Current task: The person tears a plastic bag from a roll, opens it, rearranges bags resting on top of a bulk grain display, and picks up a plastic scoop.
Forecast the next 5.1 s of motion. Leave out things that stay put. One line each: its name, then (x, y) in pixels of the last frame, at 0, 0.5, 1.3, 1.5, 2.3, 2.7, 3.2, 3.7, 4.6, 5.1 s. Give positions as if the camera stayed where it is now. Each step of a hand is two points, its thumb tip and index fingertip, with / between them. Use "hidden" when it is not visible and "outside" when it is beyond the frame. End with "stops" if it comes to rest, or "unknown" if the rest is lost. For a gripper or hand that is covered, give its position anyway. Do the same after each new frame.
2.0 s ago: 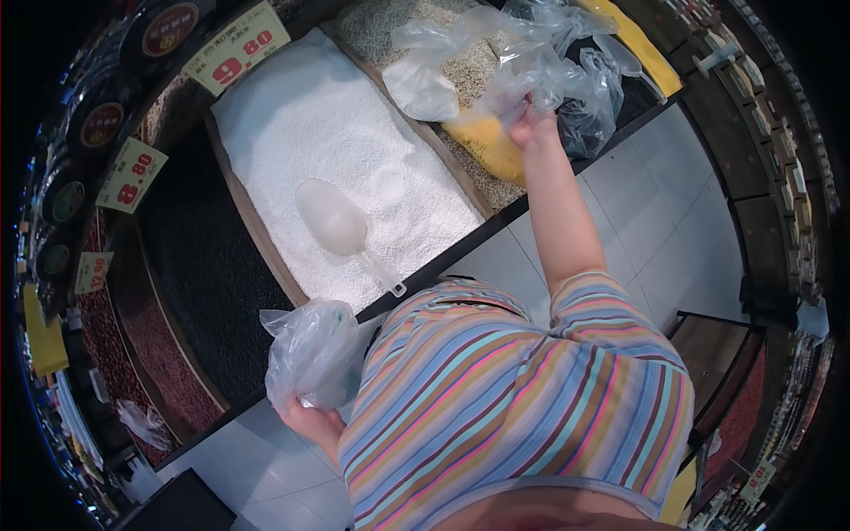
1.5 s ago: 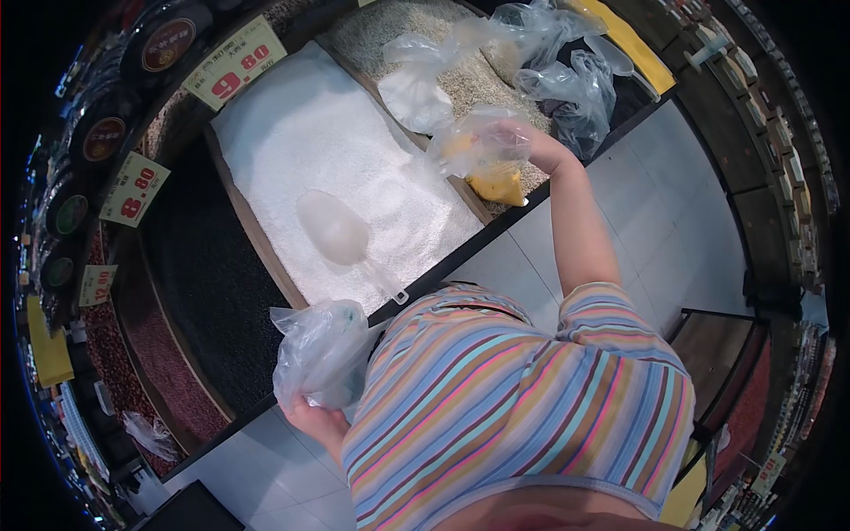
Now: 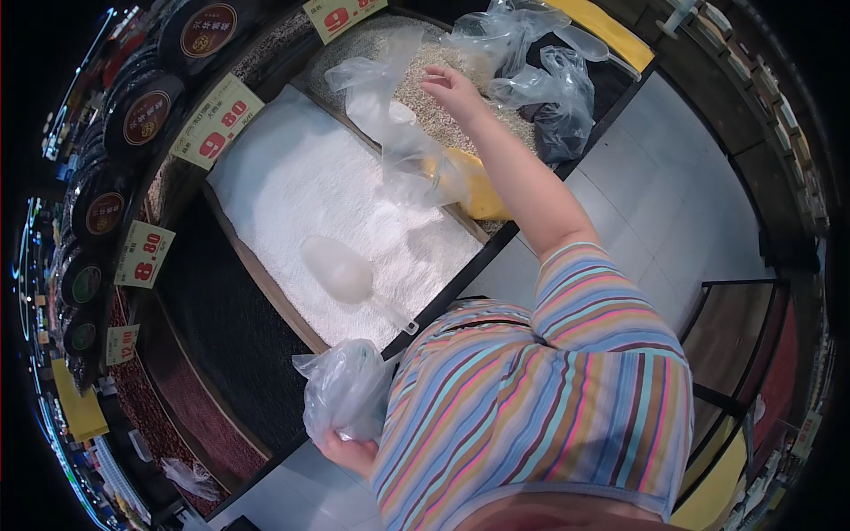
empty clear plastic bags: (345, 390) (346, 381) (350, 382) (350, 382) (351, 376) (352, 376) (357, 374) (363, 389) (402, 342) (409, 344)
bag of black grain: (562, 122) (562, 122) (554, 123) (553, 122) (562, 121) (567, 118) (571, 109) (582, 115) (604, 65) (604, 65)
bag of beige grain: (478, 56) (478, 56) (478, 56) (478, 56) (478, 56) (478, 56) (478, 56) (478, 56) (481, 57) (451, 3)
small bag of black grain: (511, 56) (511, 56) (511, 56) (511, 56) (511, 56) (511, 56) (511, 56) (511, 56) (519, 64) (483, 14)
left hand: (323, 423)/(316, 412) (321, 414)/(315, 402) (328, 414)/(318, 402) (328, 414)/(317, 402) (331, 407)/(319, 395) (331, 407)/(319, 394) (334, 404)/(323, 393) (335, 419)/(330, 405) (392, 385)/(377, 375) (397, 387)/(388, 377)
right hand: (424, 85)/(425, 72) (560, 115)/(607, 95) (579, 75)/(574, 71) (582, 66)/(577, 60) (593, 74)/(588, 65) (576, 83)/(587, 83) (549, 128)/(574, 113) (545, 133)/(553, 119) (489, 22)/(486, 19) outside

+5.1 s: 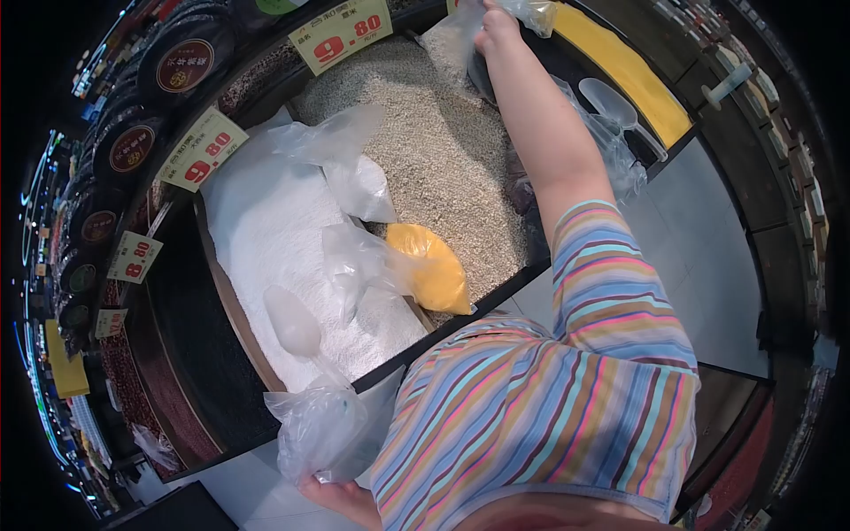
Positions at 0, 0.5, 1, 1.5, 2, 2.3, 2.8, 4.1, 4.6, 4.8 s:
empty clear plastic bags: (321, 429) (327, 421) (332, 420) (336, 413) (354, 406) (359, 407) (374, 419) (360, 409) (373, 419) (379, 422)
bag of black grain: (614, 166) (614, 166) (614, 166) (614, 166) (614, 166) (576, 225) (560, 211) (525, 182) stops
bag of dark red grain: (522, 190) (522, 190) (522, 190) (522, 190) (522, 190) (522, 190) (530, 180) (498, 166) stops
bag of beige grain: (452, 46) (433, 72) (435, 72) stops
small bag of black grain: (481, 70) (465, 94) (472, 93) (467, 86) stops
left hand: (301, 462)/(300, 449) (313, 457)/(311, 445) (309, 453)/(306, 440) (312, 442)/(308, 428) (328, 445)/(311, 424) (332, 443)/(318, 422) (352, 455)/(337, 440) (339, 450)/(321, 438) (341, 457)/(334, 440) (350, 465)/(342, 450)
right hand: outside (442, 49)/(442, 45) (454, 60)/(467, 48) (652, 170)/(656, 83) (605, 236)/(621, 191) (543, 202)/(566, 144) (546, 146)/(540, 138) (518, 160)/(532, 143) (406, 301)/(393, 240) (387, 309)/(376, 276)

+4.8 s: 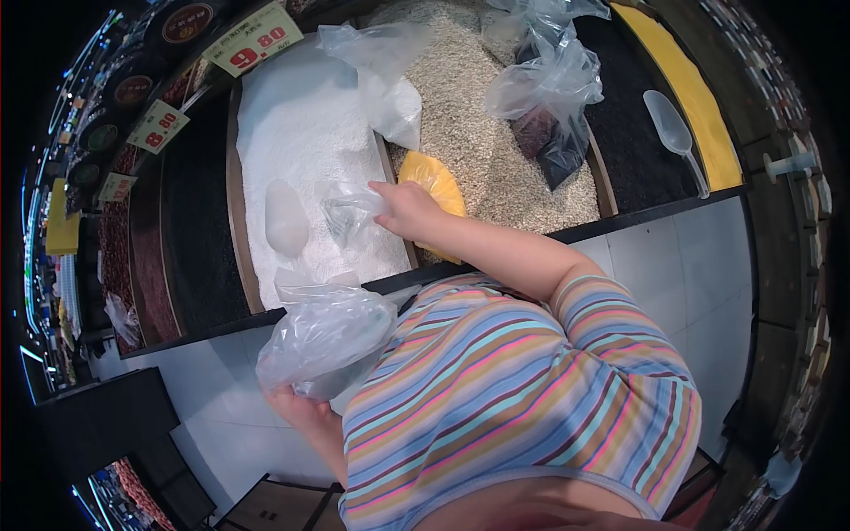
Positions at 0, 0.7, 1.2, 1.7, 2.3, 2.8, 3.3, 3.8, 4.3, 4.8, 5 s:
empty clear plastic bags: (327, 335) (327, 342) (326, 337) (327, 332) (380, 303) (406, 282) (415, 274) (419, 251) (416, 244) stops
bag of yellow grain: (429, 196) (412, 183) (428, 181) (424, 184) (421, 186) (412, 181) stops
left hand: (282, 369)/(281, 351) (282, 376)/(275, 357) (277, 367)/(275, 350) (278, 360)/(276, 343) (336, 331)/(330, 319) (362, 322)/(372, 303) (409, 250)/(417, 256) (393, 257)/(401, 263) (382, 254)/(391, 256) (377, 247)/(386, 245) (375, 248)/(383, 250)
right hand: (377, 226)/(379, 192) (425, 134)/(410, 131) (494, 133)/(498, 123) (489, 143)/(509, 114) (482, 208)/(490, 195) (471, 245)/(464, 230) (445, 268)/(429, 255) (442, 224)/(428, 205) (429, 216)/(410, 203) (461, 239)/(451, 238) (447, 202)/(425, 198)

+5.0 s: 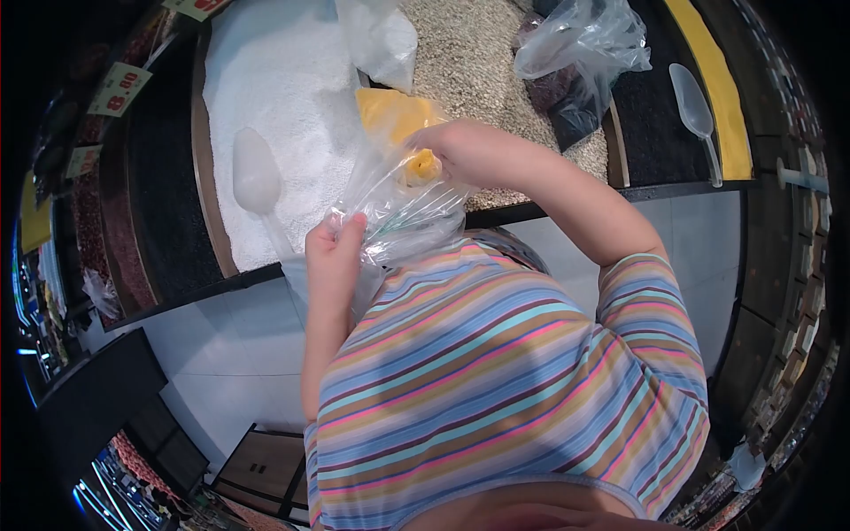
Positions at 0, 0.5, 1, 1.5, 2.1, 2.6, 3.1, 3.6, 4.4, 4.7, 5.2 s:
empty clear plastic bags: (405, 210) (404, 211) (405, 211) (408, 202) (416, 211) (377, 251) (380, 259) (378, 259) (358, 286) (359, 290) (344, 306)
bag of yellow grain: (398, 131) (398, 131) (398, 131) (398, 131) (398, 131) (411, 135) (412, 137) (407, 127) (410, 122) stops
left hand: (356, 215)/(366, 217) (369, 218)/(378, 223) (367, 217)/(374, 224) (365, 218)/(371, 224) (388, 231)/(395, 234) (339, 261)/(354, 272) (335, 273)/(351, 283) (344, 272)/(360, 277) (335, 293)/(352, 293) (331, 302)/(348, 301) (320, 324)/(337, 320)
right hand: (445, 160)/(417, 153) (429, 164)/(429, 162) (428, 171)/(432, 166) (584, 104)/(588, 95) (475, 174)/(454, 116) (436, 88)/(419, 90) (422, 92)/(406, 88) (408, 84)/(401, 80) (490, 71)/(491, 72) (520, 68)/(506, 63) (507, 161)/(496, 153)

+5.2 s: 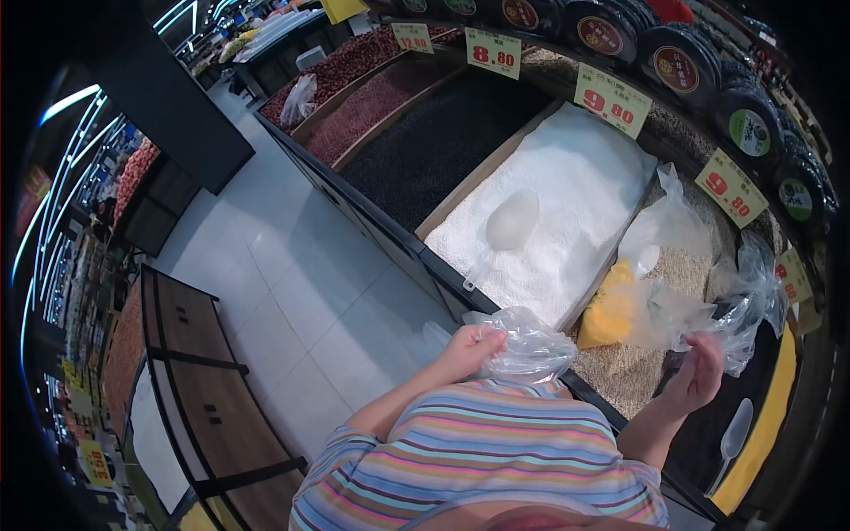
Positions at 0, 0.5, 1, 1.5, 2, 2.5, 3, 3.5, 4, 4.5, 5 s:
empty clear plastic bags: (526, 345) (518, 361) (548, 356) (541, 357) (500, 353) (505, 342) (472, 307) (452, 293) (434, 277) (395, 266) (358, 257)
left hand: (502, 337)/(507, 347) (513, 354)/(516, 364) (526, 366)/(526, 359) (520, 357)/(521, 344) (476, 337)/(475, 333) (470, 336)/(469, 320) (435, 292)/(434, 282) (428, 296)/(430, 276) (412, 282)/(416, 269) (369, 258)/(374, 249) (343, 239)/(359, 241)
right hand: (693, 349)/(699, 341) (536, 373)/(538, 341) (581, 352)/(589, 333) (574, 362)/(574, 345) (535, 369)/(534, 344) (549, 347)/(551, 334) (524, 332)/(527, 310) (499, 298)/(495, 284) (475, 280)/(473, 269) (442, 288)/(433, 267) (372, 294)/(381, 250)

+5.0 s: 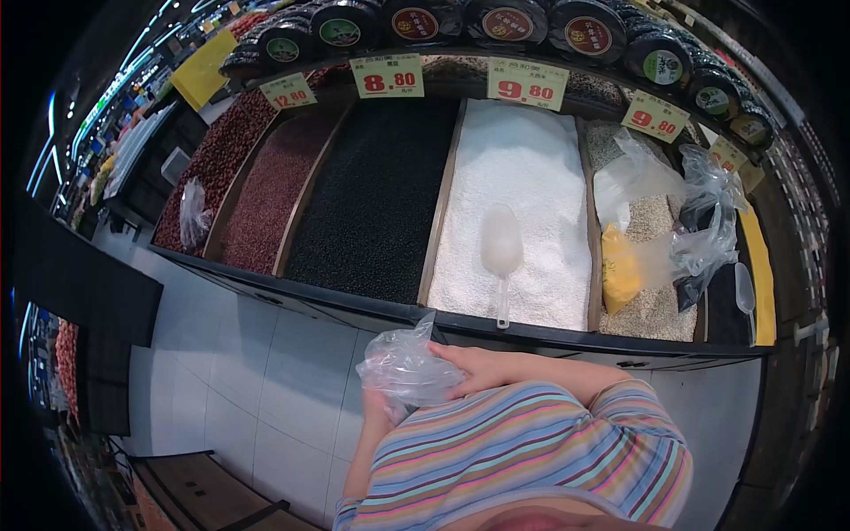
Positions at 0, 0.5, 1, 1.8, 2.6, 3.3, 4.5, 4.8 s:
empty clear plastic bags: (406, 368) (407, 361) (436, 341) (641, 334) (651, 337) (660, 337) (521, 357) (499, 345)
left hand: (377, 358)/(392, 350) (391, 353)/(409, 347) (412, 345)/(413, 337) (630, 336)/(626, 320) (629, 338)/(621, 324) (624, 368)/(625, 357) (527, 388)/(518, 375) (499, 383)/(491, 371)
right hand: (450, 395)/(426, 347) (409, 399)/(392, 383) (441, 354)/(436, 344) (656, 355)/(657, 322) (683, 349)/(684, 325) (693, 320)/(695, 306) (570, 406)/(540, 377) (517, 387)/(501, 370)

